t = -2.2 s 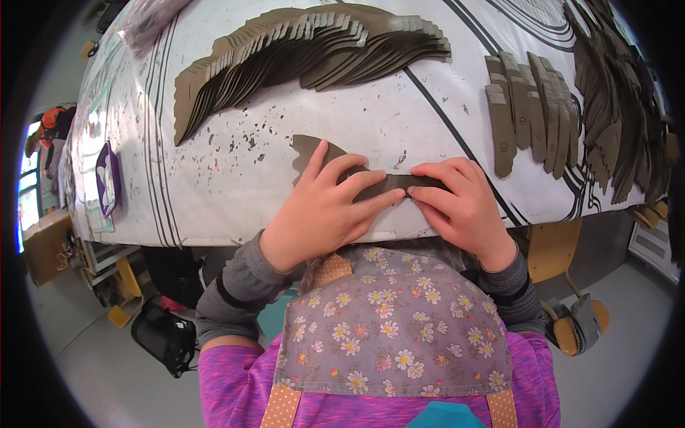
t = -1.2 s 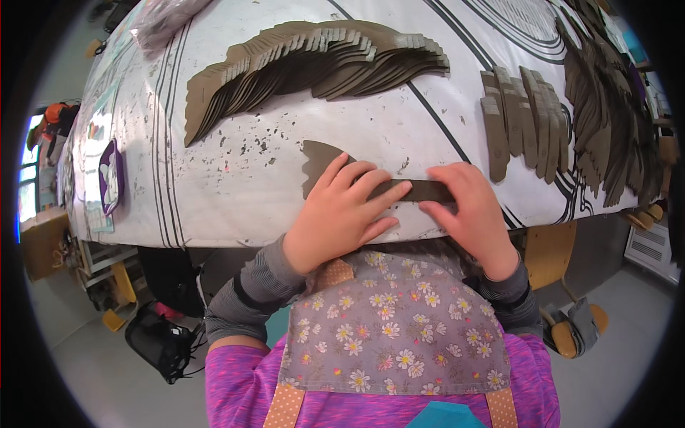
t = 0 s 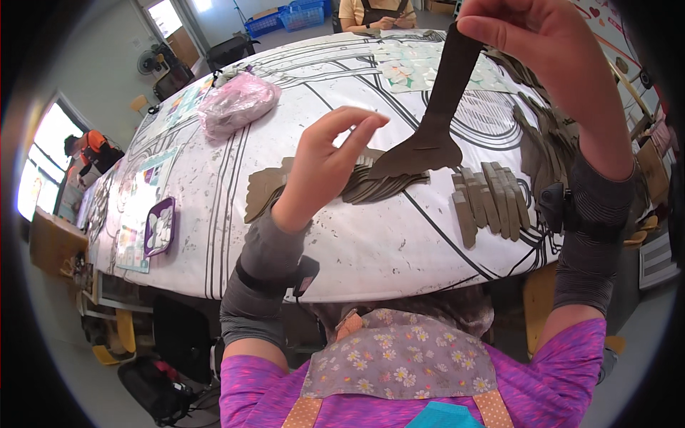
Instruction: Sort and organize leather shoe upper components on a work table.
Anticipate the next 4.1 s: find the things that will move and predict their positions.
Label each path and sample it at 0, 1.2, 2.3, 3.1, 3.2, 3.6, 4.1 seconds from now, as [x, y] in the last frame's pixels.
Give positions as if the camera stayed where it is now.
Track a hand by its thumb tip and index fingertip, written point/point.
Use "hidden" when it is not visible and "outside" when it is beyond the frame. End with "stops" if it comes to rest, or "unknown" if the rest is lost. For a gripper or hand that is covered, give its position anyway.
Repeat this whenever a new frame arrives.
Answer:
joined brown leather flared piece with strip: [435, 128] [416, 157] [629, 181] [568, 195] [566, 196] stops
left hand: [376, 124]/[380, 123] [401, 151]/[403, 142] [231, 217]/[238, 210] [232, 238]/[238, 231] [236, 236]/[241, 230] unknown
right hand: [460, 27]/[464, 26] [439, 135]/[437, 128] [639, 139]/[633, 129] [563, 168]/[571, 166] [563, 170]/[572, 168] [565, 168]/[574, 163] [559, 173]/[571, 169]

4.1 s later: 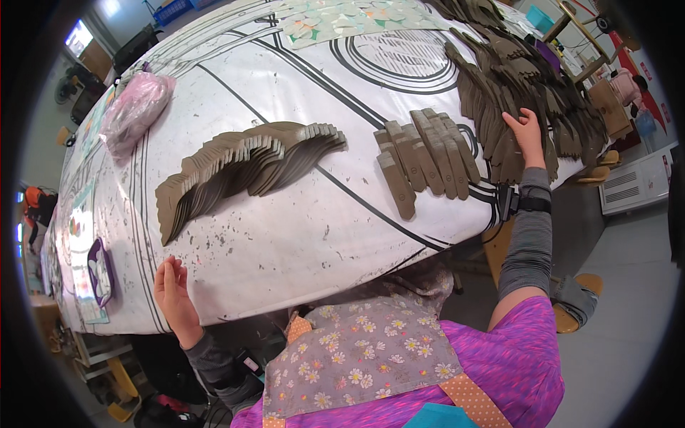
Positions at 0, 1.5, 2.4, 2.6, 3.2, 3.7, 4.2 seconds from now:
joined brown leather flared piece with strip: [512, 137] [500, 119] hidden hidden hidden hidden hidden
flared scalloped brown leather piece: [168, 205] [174, 188] [245, 268] [284, 253] stops
narrow brown leather strip: [397, 187] [397, 187] [397, 187] [399, 184] [400, 181] [404, 188] [405, 201]
left hand: [164, 267]/[168, 257] [171, 213]/[168, 198] [249, 261]/[240, 240] [310, 264]/[306, 241] [310, 268]/[310, 252] [309, 266]/[310, 254] [312, 266]/[313, 257]
right hand: [508, 113]/[521, 108] [503, 143]/[519, 132] [456, 162]/[459, 156] [398, 181]/[409, 172] [396, 182]/[402, 169] [398, 184]/[397, 180] [403, 200]/[418, 197]

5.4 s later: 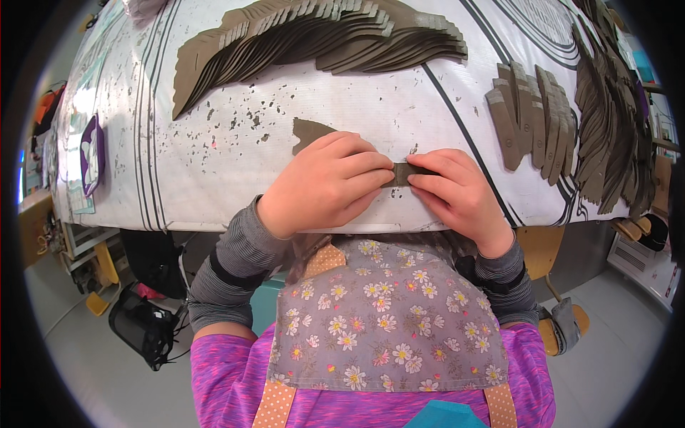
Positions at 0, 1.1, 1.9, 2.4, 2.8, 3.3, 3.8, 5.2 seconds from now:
flared scalloped brown leather piece: hidden [338, 170] [656, 198] [602, 93] [352, 178] [337, 161] [338, 163] [345, 175]
narrow brown leather strip: [430, 173] [430, 170] hidden hidden [443, 159] [441, 171] [445, 172] [440, 165]
right hand: [421, 189]/[418, 178] [440, 183]/[448, 152] unknown

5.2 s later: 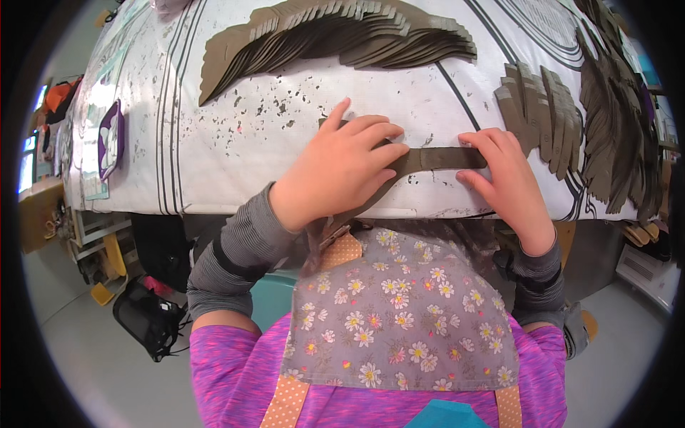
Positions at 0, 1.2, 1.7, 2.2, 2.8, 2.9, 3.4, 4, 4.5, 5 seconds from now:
flared scalloped brown leather piece: [364, 163] [458, 9] [477, 47] [485, 52] [587, 53] [606, 124] [608, 176] [597, 170] [594, 166] hidden
narrow brown leather strip: [454, 158] hidden hidden hidden hidden hidden [631, 144] [615, 141] [611, 132] hidden
left hand: [388, 172]/[407, 149] outside outside outside [289, 52]/[284, 5] [268, 90]/[267, 56] [224, 136]/[225, 118] [217, 143]/[220, 130] [217, 143]/[220, 129] [221, 81]/[223, 67]

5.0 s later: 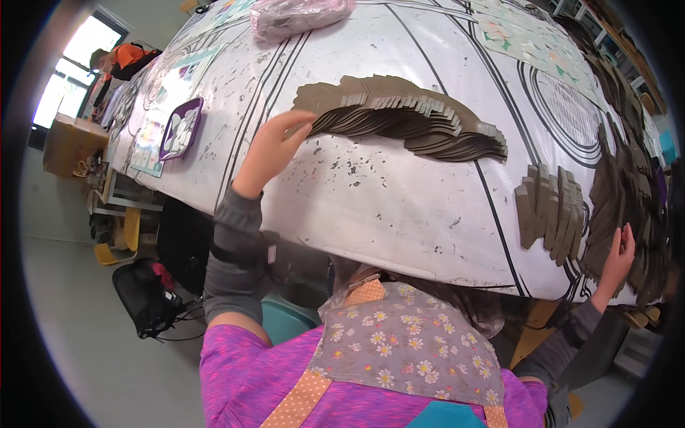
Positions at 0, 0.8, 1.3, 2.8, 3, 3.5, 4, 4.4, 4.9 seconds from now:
flared scalloped brown leather piece: [315, 98] [301, 155] [398, 222] [388, 222] stops
narrow brown leather strip: [526, 217] [526, 217] [525, 209] [454, 250] stops
left hand: [308, 128]/[312, 117] [317, 142]/[316, 124] [414, 254]/[427, 234] [412, 254]/[423, 240] [413, 255]/[423, 241] [413, 255]/[423, 241] [413, 255]/[424, 240] [408, 273]/[435, 243] [408, 275]/[434, 247]
right hand: [616, 230]/[625, 223] [540, 242]/[543, 237] [515, 217]/[529, 210] [447, 264]/[448, 251] stops

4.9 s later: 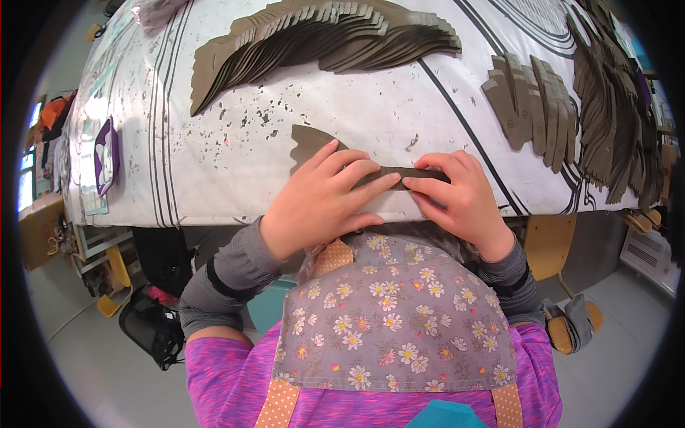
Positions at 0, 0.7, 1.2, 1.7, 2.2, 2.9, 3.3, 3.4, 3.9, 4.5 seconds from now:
flared scalloped brown leather piece: [329, 168] [394, 178] hidden [456, 112] [423, 133] [550, 73] [613, 207] [611, 218] [598, 159] [598, 143]
narrow brown leather strip: [425, 179] [479, 121] hidden outside outside hidden [669, 205] [652, 186] [612, 117] hidden
flared scalloped brown leather piece: [204, 73] [204, 73] [204, 73] [204, 73] [204, 73] [204, 73] [204, 73] [204, 73] [204, 73] [217, 47]
left hand: [374, 221]/[395, 179] [371, 183]/[369, 157] [437, 73]/[446, 14] [450, 54]/[435, 37] [420, 66]/[421, 50] [297, 63]/[317, 51] [199, 126]/[209, 114] [194, 129]/[204, 117] [187, 153]/[194, 142] [215, 79]/[215, 62]
right hand: [422, 194]/[414, 182] [504, 109]/[502, 97] unknown

